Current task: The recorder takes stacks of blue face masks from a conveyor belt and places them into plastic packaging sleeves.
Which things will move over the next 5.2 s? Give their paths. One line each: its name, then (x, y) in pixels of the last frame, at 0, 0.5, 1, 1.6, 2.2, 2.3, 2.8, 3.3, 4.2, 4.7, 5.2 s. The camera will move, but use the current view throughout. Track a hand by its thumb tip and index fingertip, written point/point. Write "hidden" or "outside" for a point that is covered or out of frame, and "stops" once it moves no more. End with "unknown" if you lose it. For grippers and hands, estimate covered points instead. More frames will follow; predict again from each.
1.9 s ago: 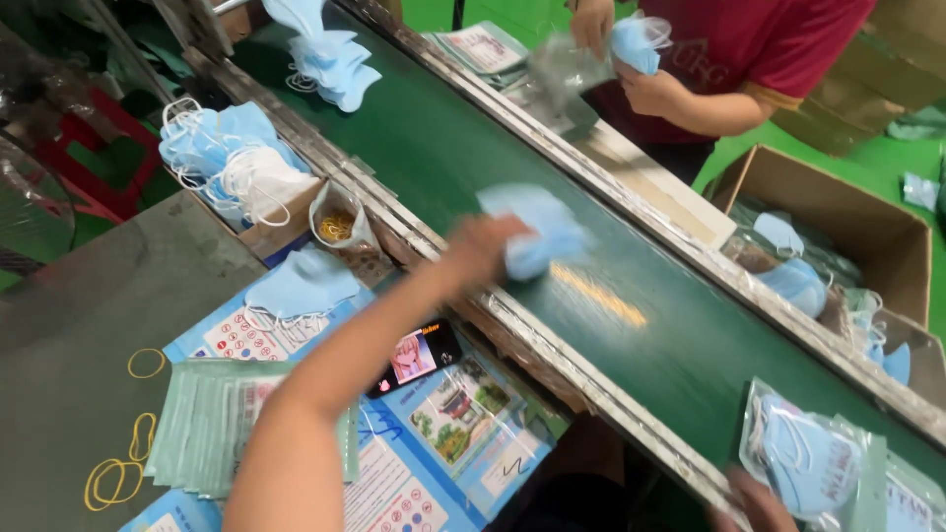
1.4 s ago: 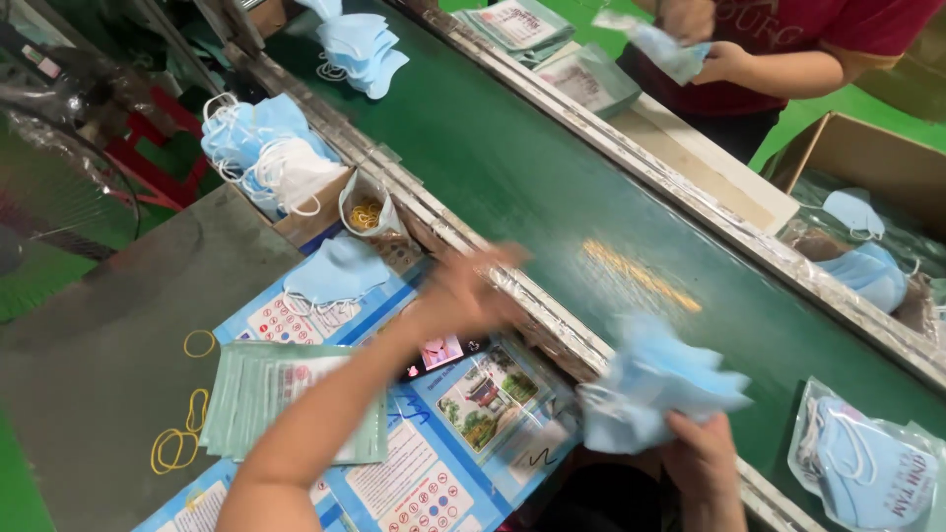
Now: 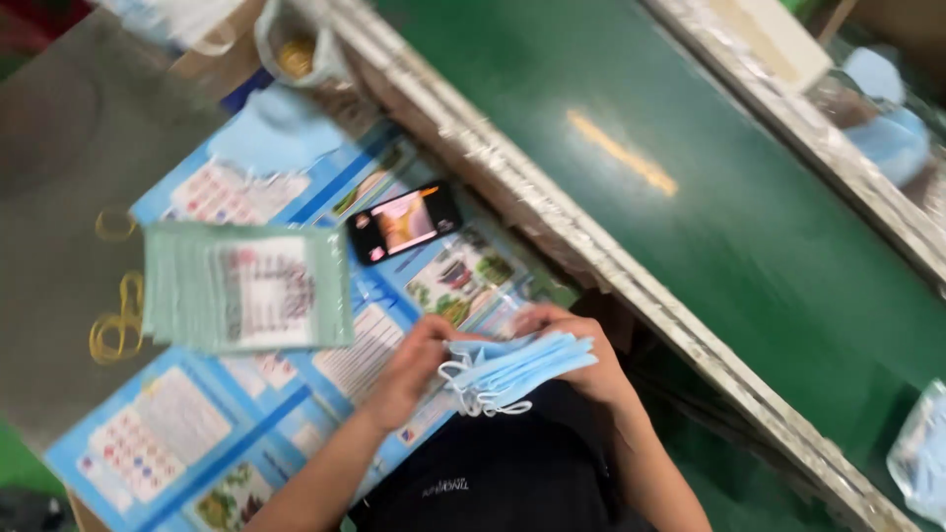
stack of blue face masks: (520, 366) (450, 372) (467, 368) (627, 487) (473, 348) (465, 350) (430, 367) (454, 398) (454, 466) (461, 451) (715, 356)
green and clear plastic sleeve: (273, 288) (273, 288) (273, 288) (287, 295) (289, 291) (284, 286) (361, 388) (392, 382) (450, 470) (468, 439) (741, 363)
left hand: (445, 354)/(459, 338) (461, 397)/(455, 315) (466, 381)/(474, 321) (366, 308)/(351, 292) (360, 295)/(349, 270) (356, 294)/(343, 267) (436, 379)/(417, 340) (433, 379)/(431, 340) (481, 453)/(473, 385) (476, 390)/(468, 380) (527, 242)/(509, 164)
right hand: (539, 373)/(529, 347) (480, 382)/(490, 306) (487, 378)/(489, 325) (528, 380)/(531, 370) (512, 353)/(520, 338) (506, 357)/(512, 340) (460, 373)/(464, 342) (500, 391)/(492, 370) (515, 447)/(503, 410) (541, 419)/(540, 411) (736, 428)/(761, 449)

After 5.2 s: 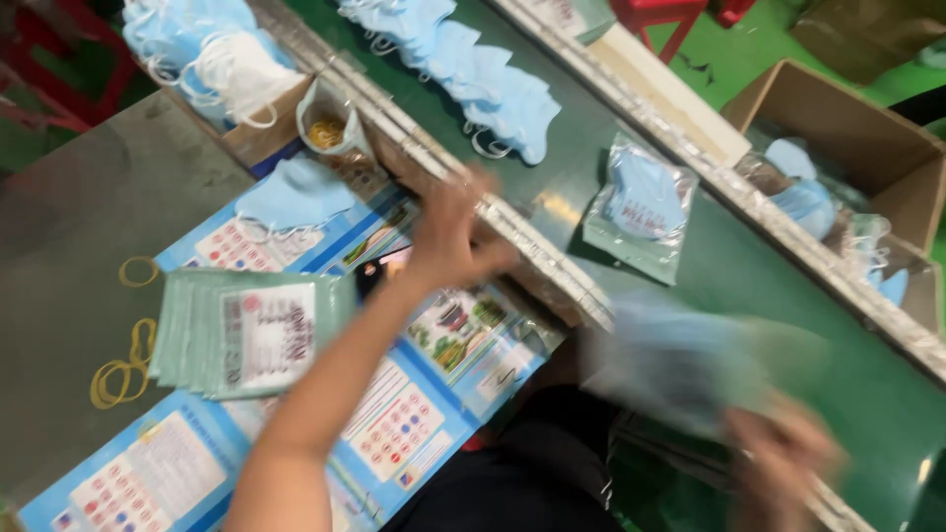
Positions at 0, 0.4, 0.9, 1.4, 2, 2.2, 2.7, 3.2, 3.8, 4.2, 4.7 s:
stack of blue face masks: (673, 362) outside hidden hidden hidden hidden hidden hidden hidden hidden hidden
green and clear plastic sleeve: (695, 366) (945, 465) hidden hidden hidden hidden hidden hidden hidden hidden hidden
stack of blue face masks: (510, 111) (507, 94) (467, 327) (421, 366) (448, 378) (460, 376) (443, 477) (487, 356) (486, 382) (462, 385) (472, 432)
green and clear plastic sleeve: (278, 334) (278, 334) (278, 334) (278, 334) (278, 334) (278, 334) (267, 311) (301, 364) (374, 356) (384, 373) (452, 447)
left hand: (509, 258)/(494, 190) (502, 142)/(501, 95) (444, 351)/(444, 320) (412, 399)/(405, 329) (453, 416)/(443, 331) (457, 404)/(457, 326) (344, 313)/(334, 292) (383, 376)/(369, 339) (453, 384)/(444, 353) (457, 386)/(429, 313) (471, 441)/(464, 388)

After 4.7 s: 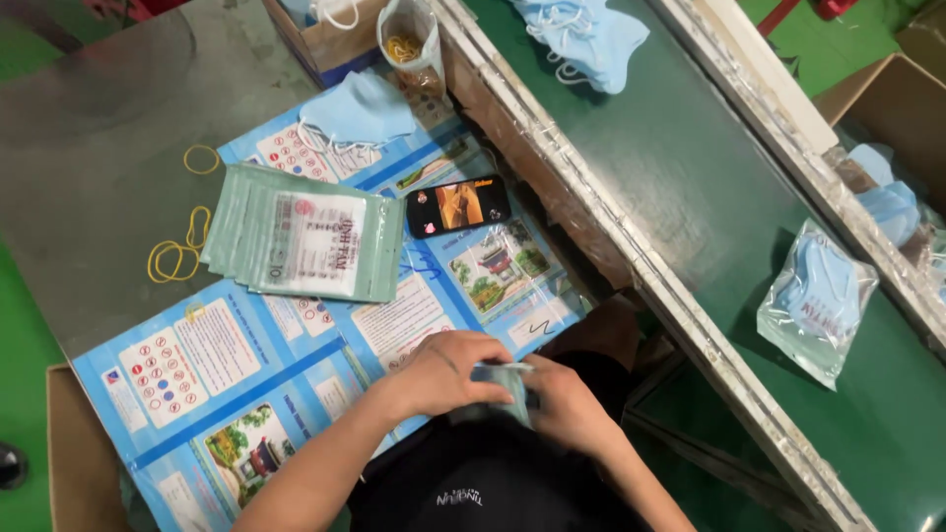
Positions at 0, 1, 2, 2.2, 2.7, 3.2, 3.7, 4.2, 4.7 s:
stack of blue face masks: (510, 387) (585, 385) outside hidden hidden hidden hidden hidden hidden
green and clear plastic sleeve: (506, 387) (594, 371) outside outside hidden hidden hidden hidden hidden
stack of blue face masks: (594, 41) (594, 41) (551, 231) (532, 316) (498, 340) (519, 371) (509, 417) (521, 334) (536, 361)
green and clear plastic sleeve: (325, 244) (325, 244) (325, 244) (325, 244) (325, 244) (325, 244) (335, 246) (445, 322) (465, 302)
left hand: (505, 399)/(504, 347) (587, 378)/(569, 361) (540, 234)/(549, 193) (499, 362)/(481, 299) (464, 387)/(474, 303) (487, 372)/(495, 294) (390, 256)/(380, 236) (485, 352)/(481, 309) (507, 349)/(506, 307)
right hand: (526, 416)/(508, 381) (592, 398)/(596, 396) (570, 389)/(560, 370) (529, 345)/(512, 305) (498, 384)/(509, 314) (547, 391)/(524, 368) (521, 441)/(508, 415) (520, 356)/(520, 340) (552, 379)/(553, 356)

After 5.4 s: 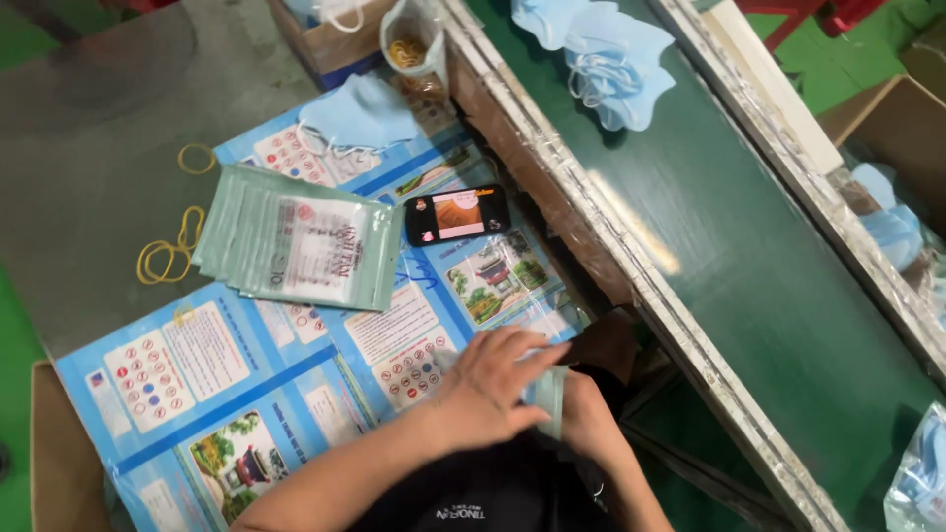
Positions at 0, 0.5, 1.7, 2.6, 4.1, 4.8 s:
stack of blue face masks: (544, 396) (483, 368) outside hidden hidden hidden
green and clear plastic sleeve: (544, 399) (494, 352) outside hidden hidden hidden
stack of blue face masks: (618, 66) (618, 66) (648, 71) (511, 336) (489, 428) (481, 430)
left hand: (548, 403)/(560, 341) (507, 329)/(501, 323) (603, 156)/(642, 55) (438, 378)/(404, 290) (379, 270)/(372, 243) (389, 265)/(381, 234)
right hand: (537, 402)/(536, 375) (552, 397)/(550, 343) outside (520, 359)/(520, 334) (501, 452)/(494, 434) (493, 451)/(489, 435)

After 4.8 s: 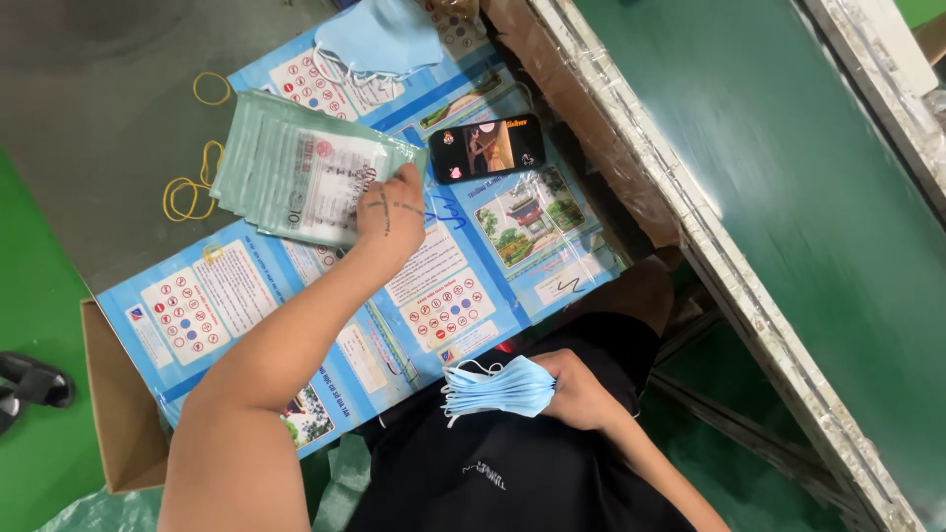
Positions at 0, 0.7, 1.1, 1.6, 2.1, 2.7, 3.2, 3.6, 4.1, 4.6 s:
stack of blue face masks: (503, 389) (581, 308) (561, 322) (503, 335) (531, 346) (564, 338) outside outside hidden hidden
green and clear plastic sleeve: (347, 185) (487, 281) (454, 253) (495, 335) (529, 337) (547, 337) (938, 392) stops
stack of blue face masks: hidden outside outside outside outside outside outside (584, 175) (518, 262) (631, 292)
left hand: (408, 215)/(398, 182) (502, 301)/(518, 273) (502, 300)/(499, 249) (542, 377)/(554, 302) (546, 366)/(529, 334) (560, 350)/(548, 328) (672, 37)/outside (549, 199)/(567, 179) (478, 287)/(482, 261) (433, 267)/(425, 226)
right hand: (515, 405)/(512, 390) (580, 340)/(584, 320) (569, 332)/(575, 317) (537, 354)/(538, 337) (549, 362)/(558, 354) (561, 358)/(567, 352) outside (636, 322)/(624, 271) (530, 283)/(522, 236) (622, 307)/(603, 277)

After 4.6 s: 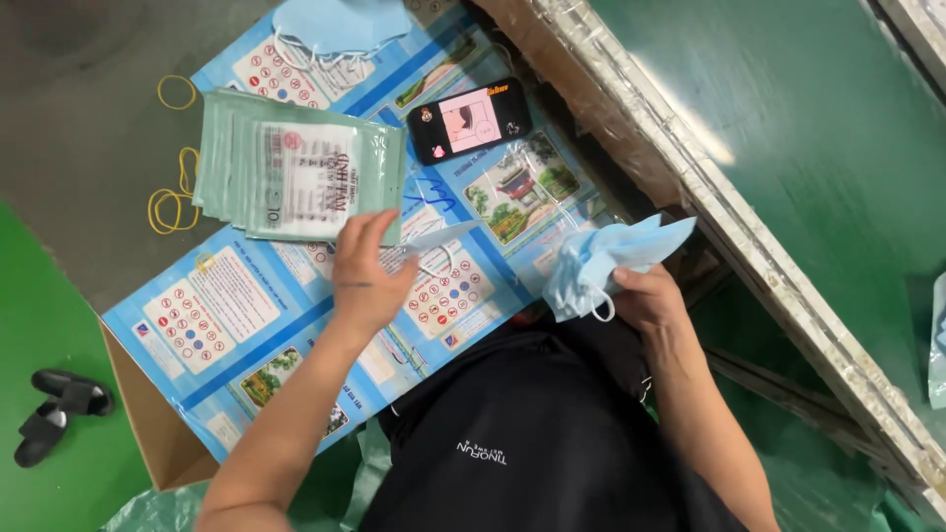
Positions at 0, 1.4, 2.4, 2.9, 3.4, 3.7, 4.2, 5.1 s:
stack of blue face masks: (609, 263) (493, 353) (546, 303) (519, 283) (485, 274) (508, 328) (512, 316) outside
green and clear plastic sleeve: (322, 177) (310, 177) (431, 217) (449, 237) (473, 276) (511, 331) (519, 306) outside
left hand: (413, 257)/(398, 216) (383, 204)/(370, 185) (460, 268)/(465, 244) (503, 284)/(464, 206) (525, 311)/(525, 235) (536, 340)/(529, 279) (505, 280)/(503, 273) outside
right hand: (613, 273)/(591, 242) (514, 355)/(508, 330) (535, 313)/(531, 284) (528, 297)/(532, 266) (531, 297)/(537, 276) (549, 340)/(540, 316) (567, 322)/(566, 273) (637, 393)/(635, 382)

